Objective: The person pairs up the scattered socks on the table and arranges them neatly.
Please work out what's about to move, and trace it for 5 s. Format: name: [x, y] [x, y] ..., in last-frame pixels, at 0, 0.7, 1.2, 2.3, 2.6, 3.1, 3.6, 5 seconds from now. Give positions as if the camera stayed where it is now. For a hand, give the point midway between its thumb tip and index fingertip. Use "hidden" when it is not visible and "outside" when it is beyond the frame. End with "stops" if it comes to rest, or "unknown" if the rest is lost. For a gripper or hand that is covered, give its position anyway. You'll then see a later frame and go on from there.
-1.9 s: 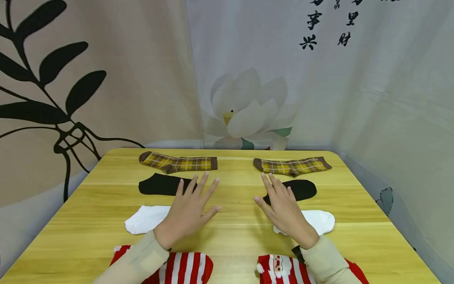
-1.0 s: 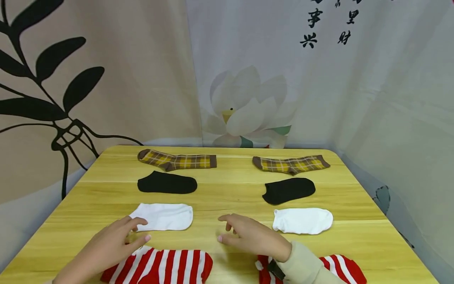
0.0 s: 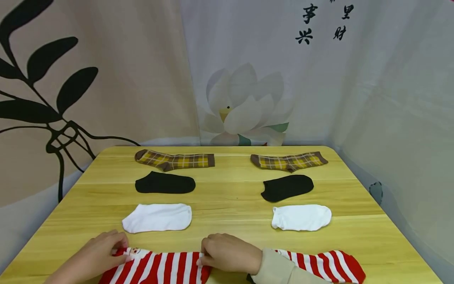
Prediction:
red and white striped Santa sock: [160, 267] [180, 260] [196, 251] [219, 241] [220, 240] [221, 238] [223, 238] [208, 238]
left hand: [127, 253] [143, 248] [158, 243] [181, 235] [182, 235] [183, 236] [183, 236] [223, 227]
right hand: [198, 262] [218, 243] [232, 235] [253, 226] [255, 227] [256, 227] [257, 227] [278, 230]

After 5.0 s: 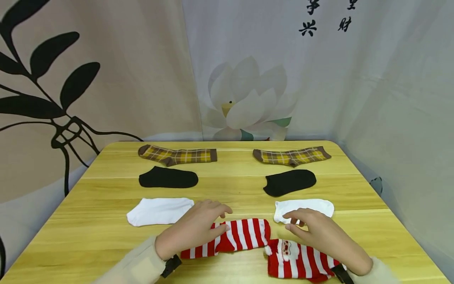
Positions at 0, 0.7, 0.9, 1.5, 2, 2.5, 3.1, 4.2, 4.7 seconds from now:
red and white striped Santa sock: [314, 263] [314, 263] [314, 263] [314, 263] [326, 267] [322, 265] [320, 264] [301, 236] [278, 235]
left hand: [226, 222] [257, 242] [263, 246] [272, 250] [269, 251] [268, 251] [269, 254] [249, 237] [226, 230]
right hand: [280, 224] [341, 239] [348, 245] [352, 255] [356, 262] [358, 265] [360, 265] [346, 246] [324, 235]

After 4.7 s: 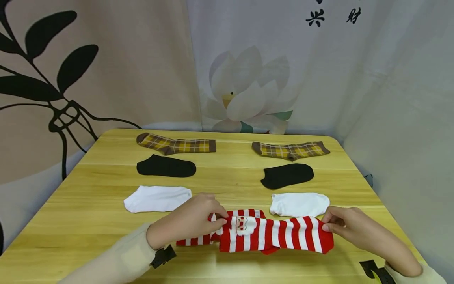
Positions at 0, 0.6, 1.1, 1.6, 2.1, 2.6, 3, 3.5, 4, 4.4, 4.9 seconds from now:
red and white striped Santa sock: [275, 234] [245, 221] [231, 222] [223, 222] [222, 224] [222, 224] [221, 226] [221, 227] stops
left hand: [222, 221] [192, 212] [181, 212] [175, 213] [176, 216] [177, 217] [177, 219] [177, 220] [177, 221] [177, 220] [170, 212]
right hand: [318, 229] [289, 214] [276, 214] [265, 215] [262, 218] [260, 221] [261, 224] [261, 226] [261, 227] [262, 225] [256, 215]

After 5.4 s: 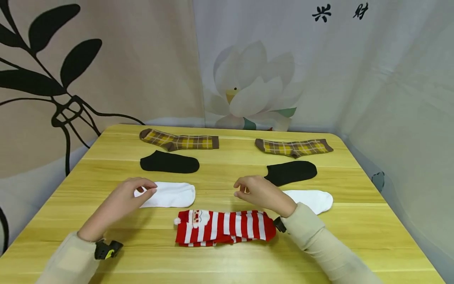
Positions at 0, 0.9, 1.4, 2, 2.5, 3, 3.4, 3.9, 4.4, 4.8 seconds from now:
left hand: [153, 189] [136, 182] [137, 186] [138, 190] [136, 194] [136, 194] [135, 193] [133, 193] [134, 189] [135, 186]
right hand: [230, 193] [193, 186] [189, 193] [189, 193] [187, 193] [189, 193] [189, 194] [191, 192] [191, 191] [195, 187]

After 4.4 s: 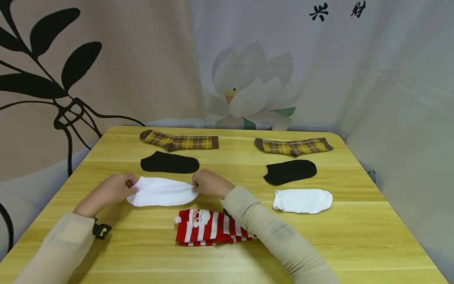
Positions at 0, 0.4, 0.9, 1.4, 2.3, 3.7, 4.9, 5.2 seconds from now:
white ankle sock: [162, 192] [165, 189] [172, 185] [190, 184] [219, 181] [233, 190] stops
left hand: [134, 189] [136, 186] [142, 181] [159, 179] [188, 177] [202, 187] stops
right hand: [191, 190] [195, 187] [200, 184] [219, 181] [245, 178] [256, 186] [253, 189] [253, 190]

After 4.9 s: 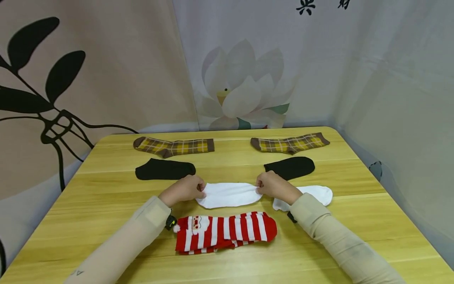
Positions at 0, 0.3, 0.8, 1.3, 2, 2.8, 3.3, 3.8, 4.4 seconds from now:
white ankle sock: [229, 195] [228, 194] [228, 195] [230, 196] [237, 202] stops
white ankle sock: [316, 192] [316, 192] [316, 192] [316, 192] [316, 192] [316, 192] [316, 192] [316, 192] [306, 205]
left hand: [198, 195] [198, 195] [199, 195] [201, 192] [220, 180] [255, 181] [269, 185] [280, 188] [279, 192]
right hand: [252, 191] [252, 191] [252, 191] [250, 189] [262, 181] [296, 180] [315, 180] [322, 180] [320, 185]

